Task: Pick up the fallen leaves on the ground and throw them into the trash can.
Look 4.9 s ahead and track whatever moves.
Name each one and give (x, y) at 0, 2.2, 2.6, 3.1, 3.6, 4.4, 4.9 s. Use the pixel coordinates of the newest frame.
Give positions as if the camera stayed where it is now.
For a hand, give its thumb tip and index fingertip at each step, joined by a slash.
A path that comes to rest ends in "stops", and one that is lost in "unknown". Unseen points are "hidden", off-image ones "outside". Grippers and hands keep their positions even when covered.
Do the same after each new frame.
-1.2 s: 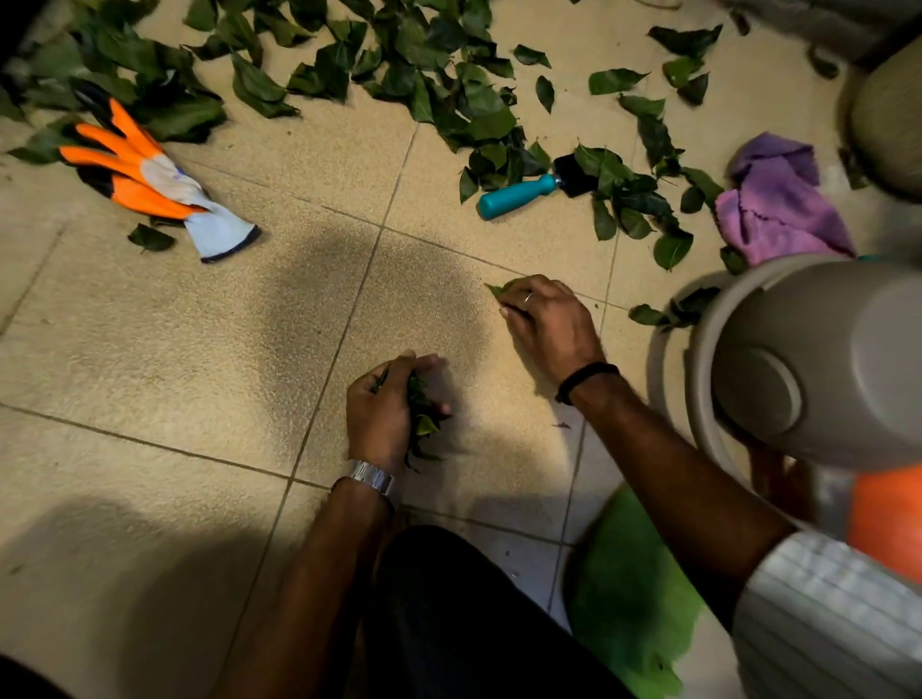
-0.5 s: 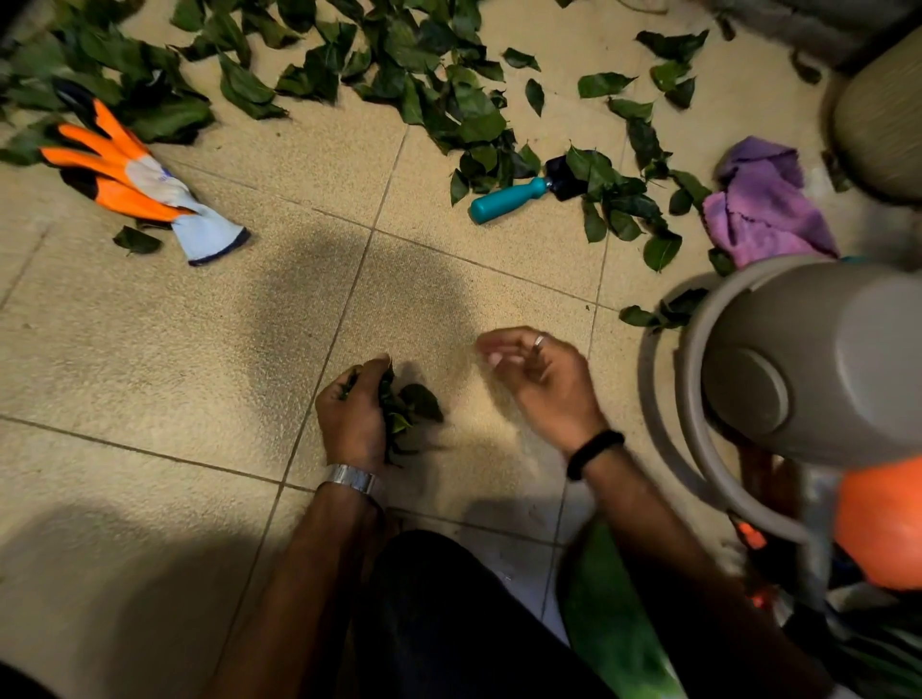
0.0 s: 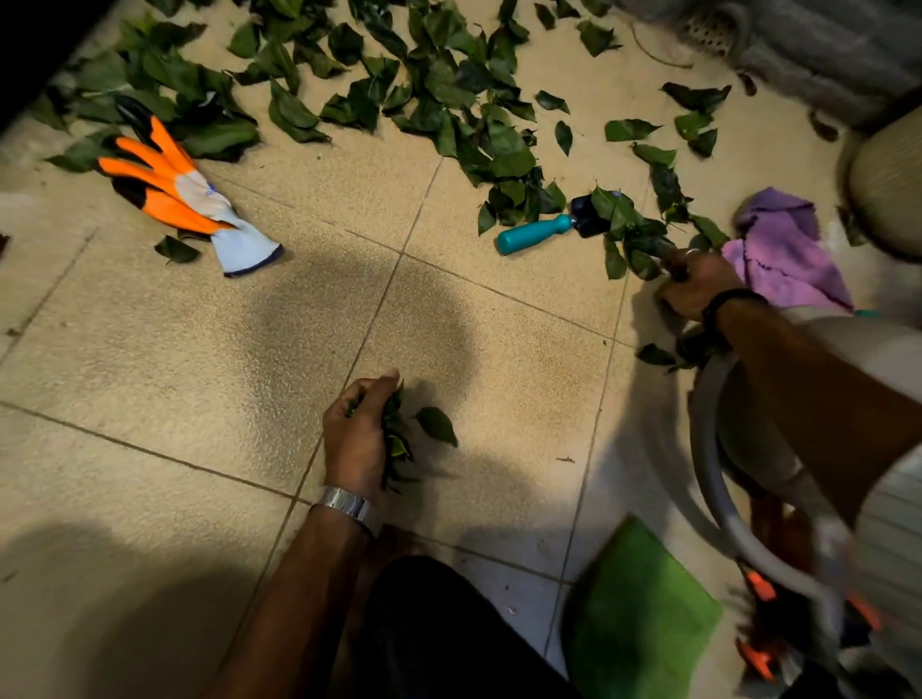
bunch of green leaves: (393, 437) (405, 447) (416, 450) (422, 452) (436, 458) (387, 431) (379, 427)
broad dark green leaf: hidden hidden (537, 325) (532, 326) (513, 314) (500, 311) hidden
grey plastic watering can: (785, 418) (784, 444) (848, 468) (819, 462) stops
left hand: (395, 375)/(394, 395) (399, 375)/(396, 413) (410, 376)/(408, 415) (414, 389)/(424, 410) (427, 396)/(447, 406) (374, 374)/(387, 387) (376, 375)/(391, 392)
right hand: (667, 289)/(666, 272) (650, 387)/(659, 374) (662, 416)/(681, 390) (524, 355)/(542, 349) (459, 442)/(440, 430) (514, 341)/(503, 329) (405, 427)/(386, 397)

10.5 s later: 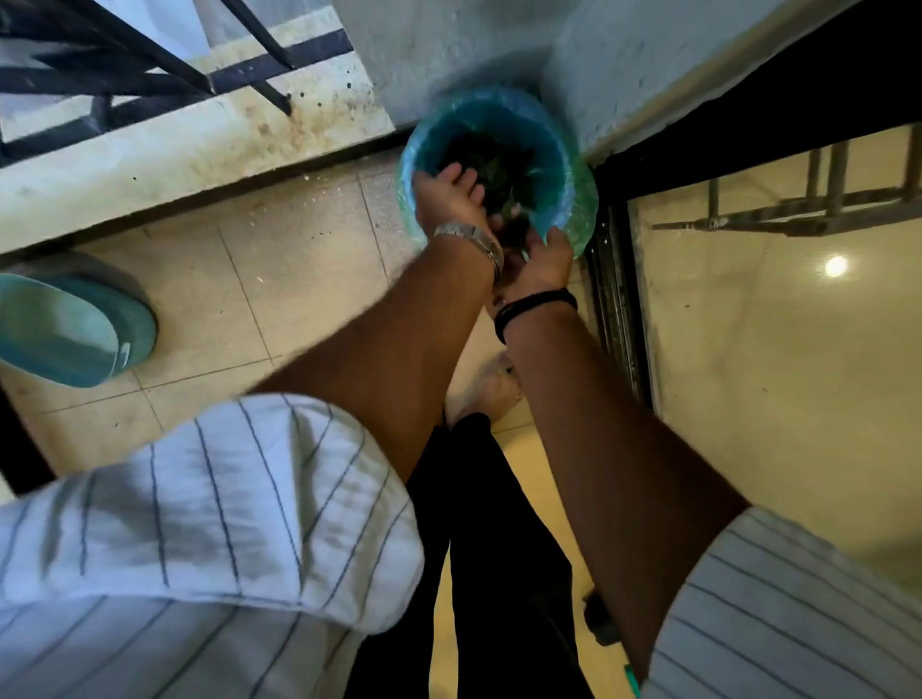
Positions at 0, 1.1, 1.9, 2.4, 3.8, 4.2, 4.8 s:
bunch of green leaves: (490, 176) (462, 179) (485, 191) (485, 191) hidden hidden hidden
left hand: (424, 173)/(467, 167) (418, 231)/(432, 233) (406, 610)/(382, 615) (224, 520)/(191, 553) unknown
right hand: (550, 229)/(509, 216) (461, 212)/(463, 199) outside/(600, 621) outside unknown

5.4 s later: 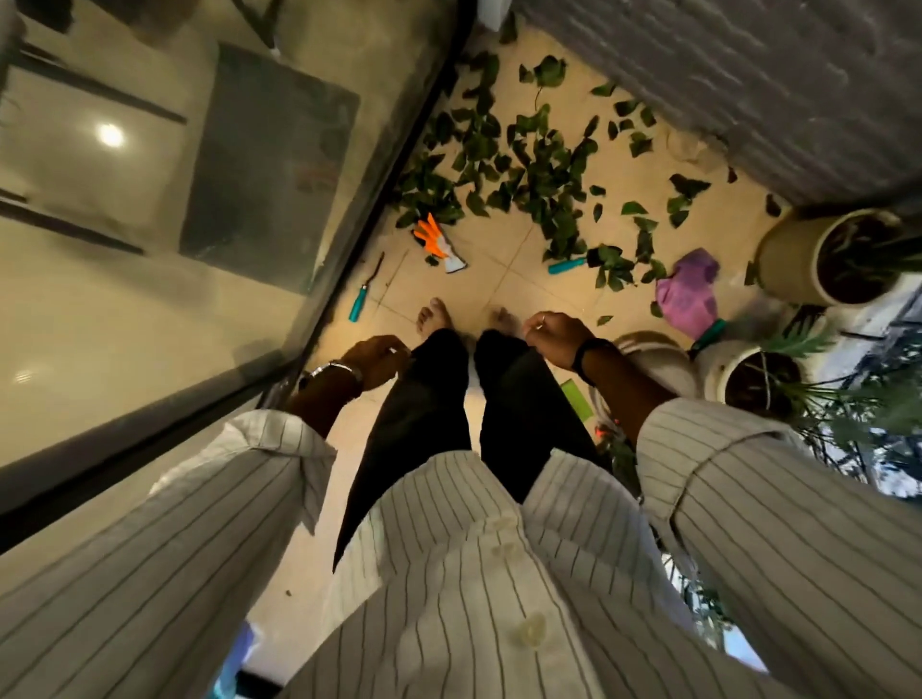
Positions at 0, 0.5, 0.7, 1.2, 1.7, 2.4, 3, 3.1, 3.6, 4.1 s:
orange and grey gardening glove: (436, 242) (436, 242) (436, 242) (435, 237) (419, 245) (368, 307) stops
small bunch of green leaves: hidden hidden hidden hidden hidden (432, 254) (416, 271) (412, 271) (407, 268) hidden
left hand: (412, 355)/(408, 361) (450, 263)/(454, 268) (453, 260)/(452, 266) (438, 233)/(421, 240) (416, 245)/(414, 247) (429, 272)/(429, 250) (420, 273)/(411, 277) (416, 274)/(411, 276) (405, 249)/(416, 266) (402, 253)/(416, 261)
right hand: (525, 329)/(522, 334) (455, 281)/(452, 287) (482, 285)/(483, 289) (469, 254)/(464, 252) (461, 253)/(459, 250) (435, 258)/(433, 253) (439, 283)/(433, 276) (432, 276)/(429, 270) (412, 268)/(408, 267) (409, 235)/(402, 236)

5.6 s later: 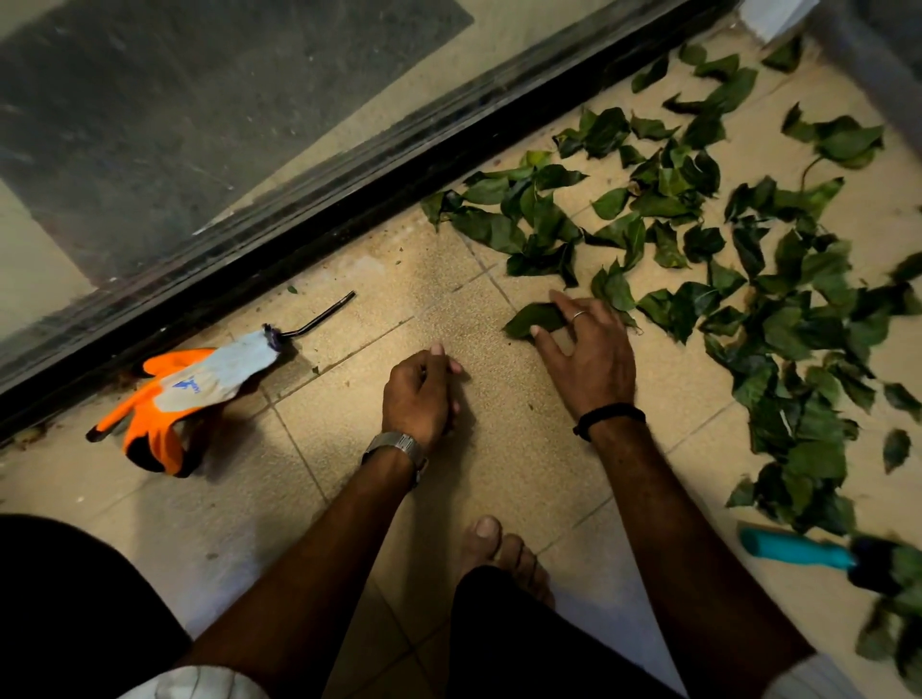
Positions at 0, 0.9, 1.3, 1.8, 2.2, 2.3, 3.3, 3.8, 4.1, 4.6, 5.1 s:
small bunch of green leaves: (448, 389) (465, 404) (456, 390) (458, 402) (433, 403) (430, 403) (416, 378) (397, 383) (407, 384) (434, 394) (451, 396)
left hand: (434, 341)/(459, 374) (452, 344)/(479, 369) (443, 348)/(463, 378) (440, 339)/(463, 377) (410, 340)/(435, 381) (405, 340)/(431, 368) (395, 337)/(413, 343) (369, 332)/(399, 363) (387, 337)/(406, 364) (416, 340)/(421, 378) (438, 335)/(444, 346)
right hand: (543, 326)/(554, 302) (553, 354)/(557, 343) (524, 359)/(526, 337) (457, 400)/(438, 392) (496, 278)/(496, 245) (489, 295)/(488, 275) (450, 304)/(440, 293) (437, 246)/(427, 223) (431, 279)/(427, 241) (477, 366)/(451, 357) (501, 390)/(487, 359)

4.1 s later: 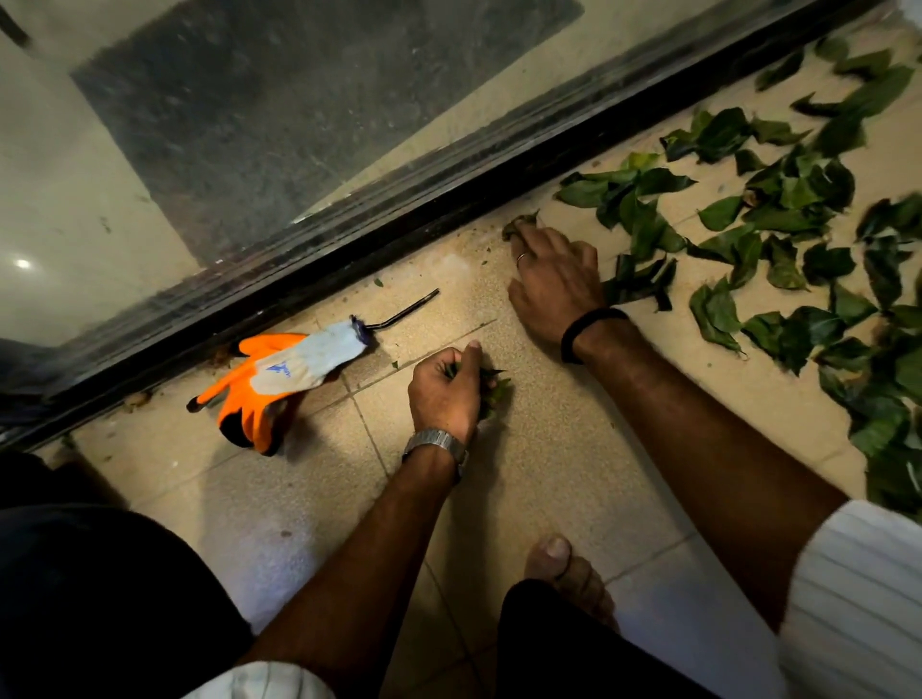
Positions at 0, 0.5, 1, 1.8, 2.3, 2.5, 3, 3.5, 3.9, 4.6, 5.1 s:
small bunch of green leaves: (487, 389) (514, 403) (531, 407) (542, 415) (549, 414) (553, 415) (566, 419) (579, 424) (604, 424) (603, 428) (568, 429)
left hand: (471, 339)/(488, 368) (501, 345)/(502, 384) (524, 342)/(528, 354) (535, 353)/(546, 397) (532, 347)/(549, 401) (547, 351)/(561, 405) (562, 362)/(577, 392) (583, 367)/(591, 397) (607, 375)/(606, 416) (607, 372)/(599, 419) (565, 363)/(569, 405)
right hand: (518, 283)/(516, 242) (567, 379)/(540, 367) (583, 404)/(569, 371) (618, 328)/(616, 296) (602, 382)/(583, 368) (641, 339)/(637, 308) (616, 385)/(622, 352) (656, 430)/(646, 410) (611, 433)/(615, 416) (618, 438)/(636, 406) (632, 409)/(624, 395)

